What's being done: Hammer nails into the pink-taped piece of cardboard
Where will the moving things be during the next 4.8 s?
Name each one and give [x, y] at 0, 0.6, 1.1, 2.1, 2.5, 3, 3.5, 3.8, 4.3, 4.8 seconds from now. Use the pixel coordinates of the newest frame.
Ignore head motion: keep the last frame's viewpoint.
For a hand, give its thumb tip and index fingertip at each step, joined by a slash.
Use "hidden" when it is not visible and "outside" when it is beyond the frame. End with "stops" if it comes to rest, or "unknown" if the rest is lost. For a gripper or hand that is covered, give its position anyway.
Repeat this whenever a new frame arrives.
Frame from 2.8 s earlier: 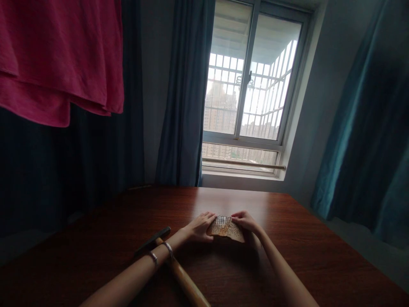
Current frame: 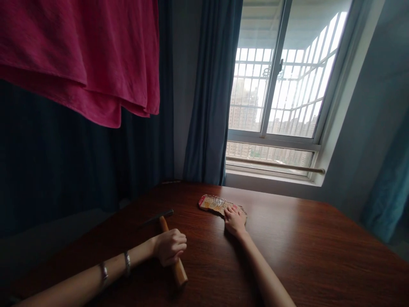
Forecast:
pink-taped cardboard piece: [221, 207] [207, 208] stops
steel nail: hidden hidden [198, 205] [197, 205] [197, 205] [197, 205] [197, 204] [198, 204] [195, 221] [192, 221]
steel nail: hidden hidden [213, 205] [210, 204] [208, 204] [208, 205] [211, 201] [213, 200] [201, 222] [201, 223]
left hand: [180, 255]/[177, 255] [192, 209]/[189, 213] [196, 207]/[198, 206] [196, 205]/[198, 208] [196, 205]/[198, 208] [197, 205]/[198, 207] [197, 202]/[198, 204] [198, 206]/[198, 207] [197, 220]/[194, 222] [201, 206]/[200, 203]
right hand: [226, 217]/[223, 211] [211, 213]/[208, 212] [216, 206]/[212, 204] [212, 204]/[209, 204] [211, 203]/[209, 204] [211, 204]/[208, 205] [213, 201]/[210, 203] [213, 202]/[212, 204] [202, 227]/[206, 224] [207, 203]/[206, 204]

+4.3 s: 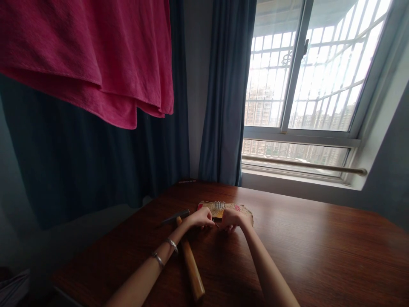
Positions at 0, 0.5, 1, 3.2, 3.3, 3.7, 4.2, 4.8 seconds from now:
steel nail: hidden hidden hidden [217, 205] [216, 204] [213, 216] hidden hidden
left hand: [215, 223]/[211, 225] [218, 208]/[217, 204] [218, 205]/[218, 206] [219, 204]/[218, 207] [219, 203]/[219, 206] [214, 217]/[213, 217] [220, 206]/[220, 204] [221, 202]/[221, 204]
right hand: [221, 231]/[225, 229] [224, 205]/[223, 206] [225, 205]/[223, 211] [226, 203]/[223, 204] [226, 201]/[223, 203] [221, 218]/[226, 217] unknown

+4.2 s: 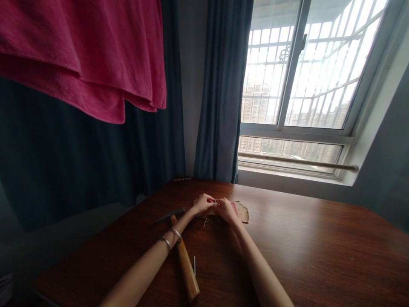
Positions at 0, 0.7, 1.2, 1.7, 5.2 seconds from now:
pink-taped cardboard piece: [221, 211] [221, 211] [220, 211] [220, 209] [281, 233]
steel nail: hidden [218, 204] [220, 198] [209, 223] [211, 228]
left hand: [216, 204]/[216, 203] [217, 201]/[216, 202] [216, 201]/[216, 203] [201, 234]/[197, 231] [278, 223]/[269, 228]

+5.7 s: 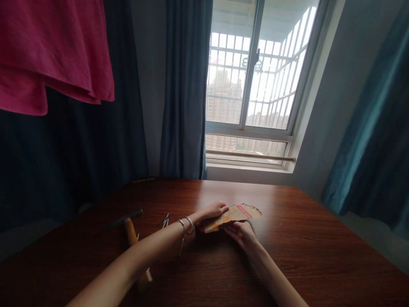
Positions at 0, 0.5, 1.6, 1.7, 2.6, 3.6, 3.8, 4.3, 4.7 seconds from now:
pink-taped cardboard piece: [231, 216] [236, 218] [240, 221] [240, 221] [238, 224] [234, 224] stops
left hand: [230, 208]/[225, 214] [233, 209]/[229, 212] [227, 233]/[237, 207] [228, 234]/[239, 209] [232, 230]/[234, 213] [198, 204]/[198, 205] unknown
right hand: [232, 225]/[230, 215] [235, 220]/[236, 220] [249, 228]/[253, 237] [253, 220]/[254, 227] [244, 229]/[242, 217] [246, 222]/[247, 210] [247, 222]/[247, 212] [248, 222]/[246, 215] [249, 221]/[245, 215]

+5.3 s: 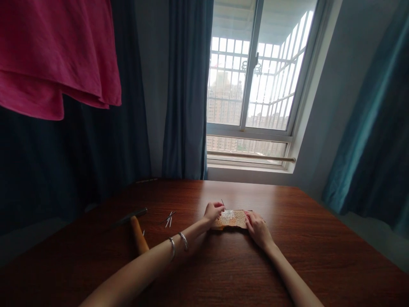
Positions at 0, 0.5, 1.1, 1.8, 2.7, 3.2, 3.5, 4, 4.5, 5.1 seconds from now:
wooden-handled hammer: [141, 244] [141, 244] [141, 244] [141, 244] [145, 241] [154, 218] [199, 211] [238, 225] [242, 226] [244, 231]
steel nail: [223, 205] [225, 211] [226, 212] hidden [226, 214] stops
right hand: [248, 219]/[245, 214] [249, 219]/[246, 217] [249, 219]/[245, 218] [181, 240]/[180, 231] [144, 255]/[147, 242] [156, 236]/[157, 221] [198, 215]/[195, 217] [239, 230]/[241, 237] [243, 232]/[241, 236] [247, 239]/[247, 228]

